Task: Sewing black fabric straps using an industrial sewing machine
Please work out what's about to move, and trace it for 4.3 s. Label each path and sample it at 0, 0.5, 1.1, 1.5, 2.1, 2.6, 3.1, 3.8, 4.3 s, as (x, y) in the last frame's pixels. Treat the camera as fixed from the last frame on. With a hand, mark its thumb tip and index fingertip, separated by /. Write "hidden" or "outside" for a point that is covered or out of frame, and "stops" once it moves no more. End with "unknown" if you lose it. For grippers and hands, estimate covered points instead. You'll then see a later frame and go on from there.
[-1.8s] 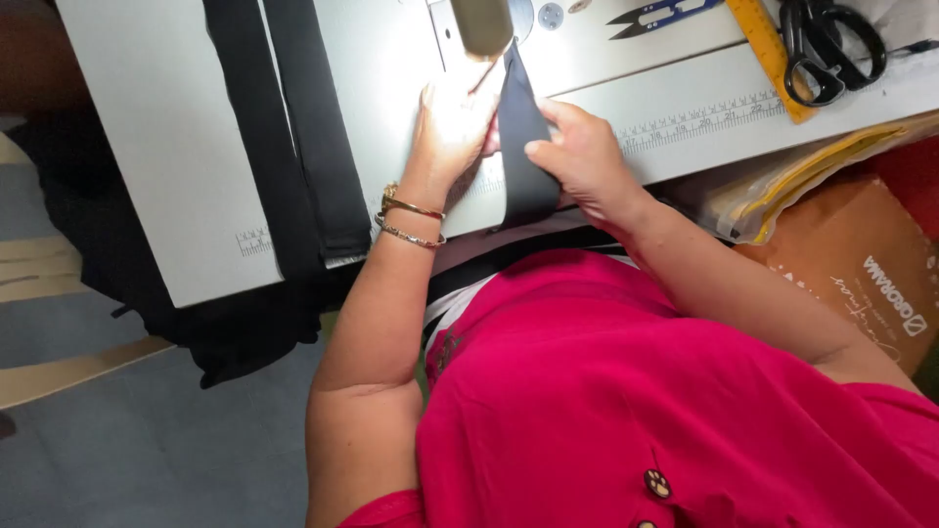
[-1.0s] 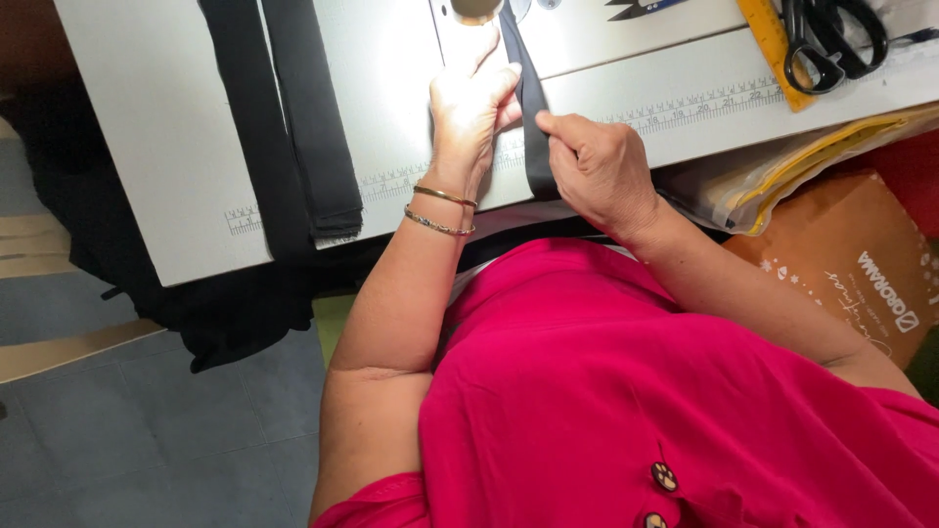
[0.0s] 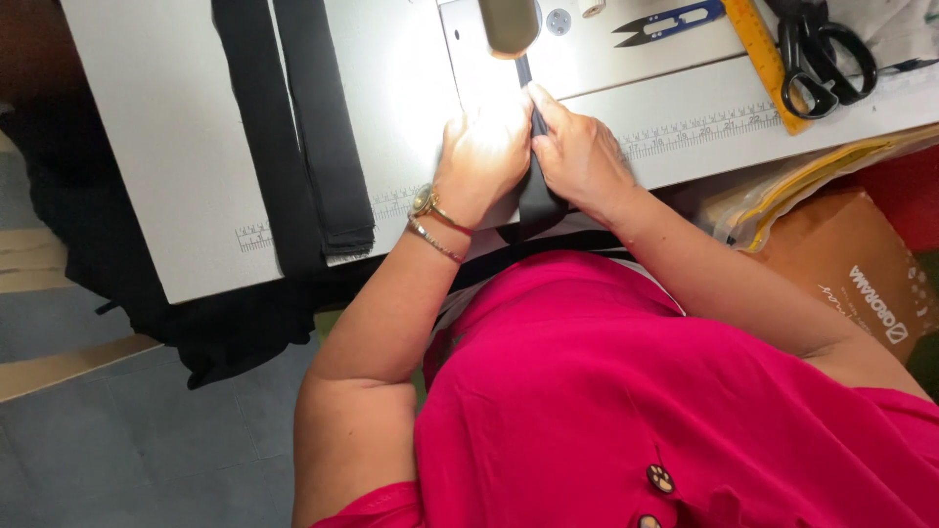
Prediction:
black fabric strap: (537, 147) (534, 150) (530, 150) (534, 139) (538, 129) (542, 154) (575, 184) (557, 156) (535, 152)
left hand: (514, 125)/(518, 117) (515, 142)/(506, 160) (506, 121)/(492, 132) (500, 110)/(534, 90) (540, 284)/(527, 311) (504, 336)/(503, 369) (475, 189)/(469, 143) (538, 99)/(512, 113) (531, 107)/(509, 65)
right hand: (548, 143)/(532, 84) (539, 143)/(531, 142) (532, 108)/(545, 122) (523, 99)/(530, 39) (554, 145)/(560, 97) (565, 173)/(601, 170) (568, 212)/(549, 180) (570, 202)/(558, 160) (561, 198)/(538, 176)

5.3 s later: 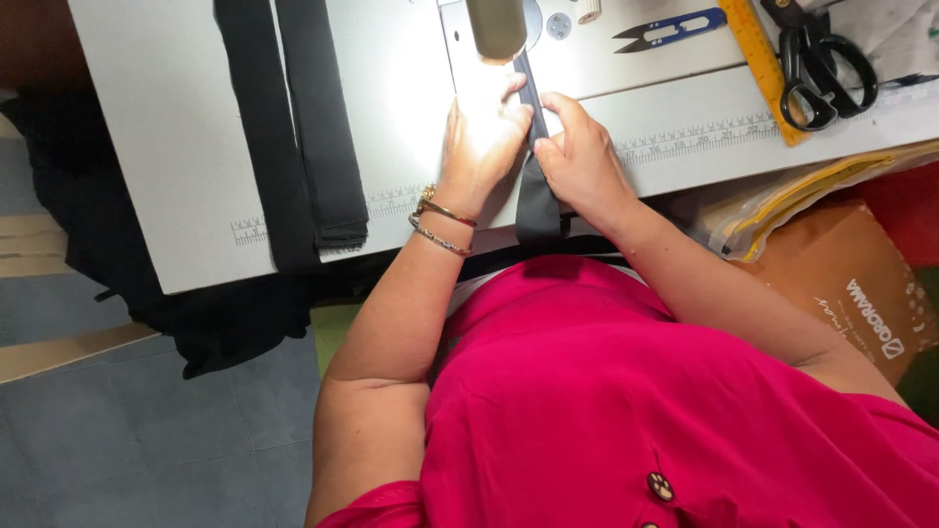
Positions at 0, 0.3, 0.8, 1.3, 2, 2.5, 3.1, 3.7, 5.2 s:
black fabric strap: (537, 139) (537, 149) (534, 165) (530, 159) (527, 170) (527, 159) (545, 133) (540, 134) (535, 149)
left hand: (520, 107)/(522, 75) (522, 119)/(523, 105) (513, 152)/(518, 152) (493, 87)/(519, 65) (494, 88)/(490, 117) (478, 102)/(449, 31) (519, 88)/(527, 51) (522, 95)/(499, 66) (515, 146)/(504, 155)
right hand: (547, 145)/(542, 103) (545, 150)/(541, 88) (549, 149)/(524, 96) (549, 154)/(521, 92) (542, 148)/(536, 140) (540, 97)/(529, 103) (551, 141)/(541, 106) (568, 172)/(548, 149) (537, 152)/(527, 125)

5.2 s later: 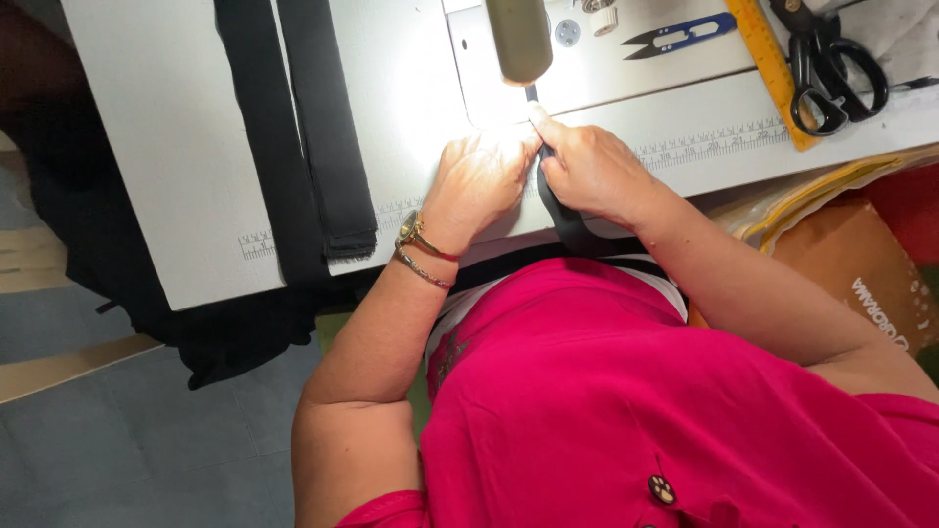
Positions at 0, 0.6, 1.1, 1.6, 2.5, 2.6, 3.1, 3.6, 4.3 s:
black fabric strap: (544, 158) (541, 166) (542, 149) (558, 134) (542, 103) (541, 103) (541, 116) (553, 117) (543, 127)
left hand: (524, 156)/(513, 164) (509, 134)/(493, 143) (495, 99)/(497, 102) (526, 88)/(539, 93) (543, 110)/(517, 147) (547, 119)/(520, 134) (554, 145)/(513, 132) (532, 72)/(536, 52) (531, 98)/(530, 78)
right hand: (546, 161)/(535, 133) (537, 128)/(552, 132) (540, 115)/(531, 98) (573, 102)/(557, 98) (539, 142)/(549, 157) (541, 143)/(545, 155) (545, 140)/(572, 155) (559, 133)/(559, 145) (554, 157)/(534, 104)

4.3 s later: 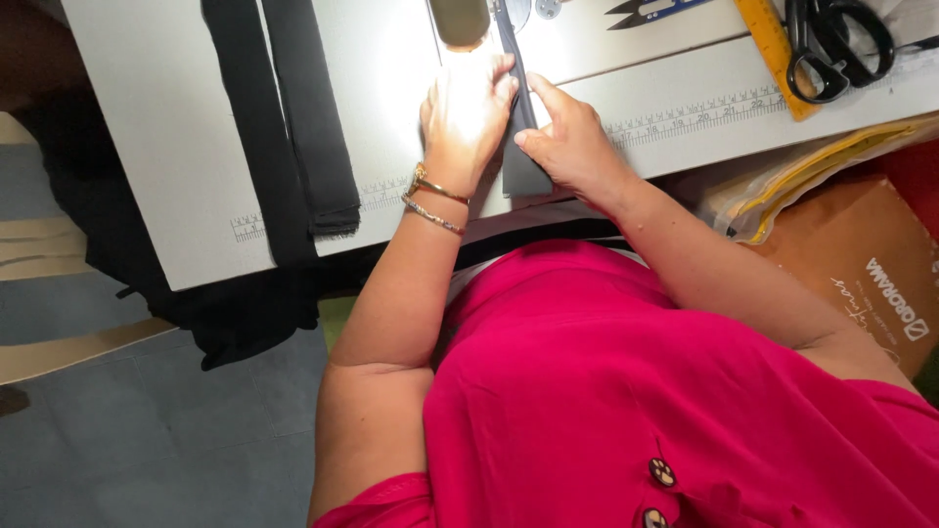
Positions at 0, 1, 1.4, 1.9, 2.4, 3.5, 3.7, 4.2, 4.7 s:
black fabric strap: (522, 109) (521, 128) (524, 133) (516, 117) (526, 86) (517, 90) (519, 90) (517, 77) (512, 89)
left hand: (510, 79)/(510, 60) (484, 110)/(490, 122) (489, 112)/(483, 121) (474, 88)/(472, 105) (490, 65)/(484, 72) (495, 84)/(502, 67) (509, 83)/(499, 57) (505, 101)/(520, 75) (499, 129)/(501, 129)
right hand: (530, 138)/(511, 85) (535, 139)/(507, 81) (521, 125)/(518, 99) (522, 90)/(510, 89) (532, 77)/(513, 71) (522, 114)/(519, 125) (523, 128)/(513, 126) (533, 131)/(523, 69) (533, 137)/(499, 74)

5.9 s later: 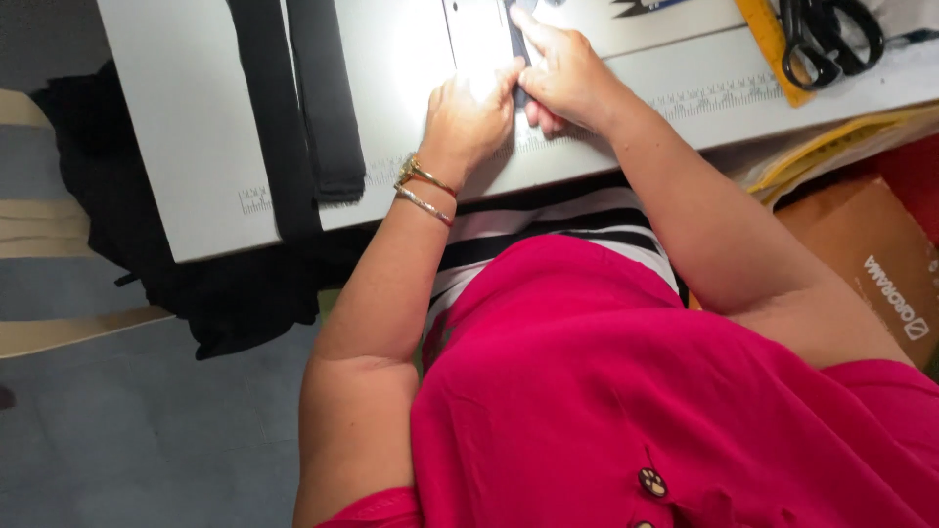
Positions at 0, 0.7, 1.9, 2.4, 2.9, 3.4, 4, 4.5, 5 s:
black fabric strap: (518, 51) (527, 49) (522, 50) (518, 45) (517, 31) (516, 35) (519, 42) (521, 52) (522, 42)
left hand: (504, 88)/(514, 82) (518, 72)/(523, 57) (527, 96)/(522, 88) (519, 127)/(525, 114) (501, 76)/(515, 47) (497, 61)/(519, 43) (485, 43)/outside (494, 51)/(515, 25) (495, 59)/(525, 44)
right hand: (539, 83)/(519, 5) (555, 95)/(518, 74) (554, 114)/(526, 62) (559, 130)/(514, 73) (560, 139)/(514, 86) (556, 139)/(518, 95) (552, 99)/(511, 78) (570, 52)/(527, 49) (549, 52)/(523, 59)

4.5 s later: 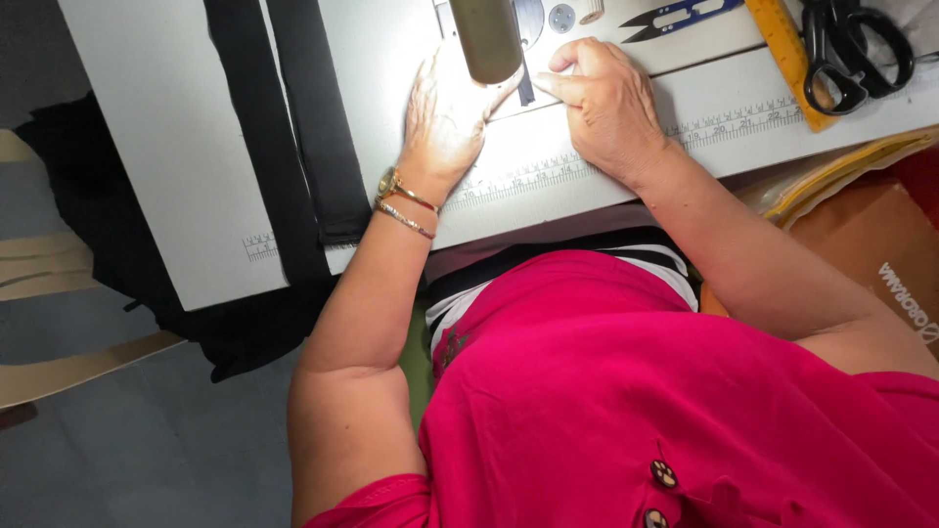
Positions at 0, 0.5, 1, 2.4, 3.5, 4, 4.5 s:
black fabric strap: (268, 132) (268, 132) (268, 132) (268, 132) (287, 112) (180, 156) (302, 218)
left hand: (497, 85)/(518, 58) (500, 101)/(532, 88) (506, 102)/(542, 86) (392, 69)/(416, 33) (342, 199)/(323, 181) (204, 202)/(155, 167) (498, 236)/(487, 195)
right hand: (577, 83)/(532, 81) (556, 85)/(528, 92) (556, 99)/(533, 92) (533, 45)/(551, 38) (414, 241)/(374, 206) (370, 292)/(336, 246) (438, 153)/(441, 205)

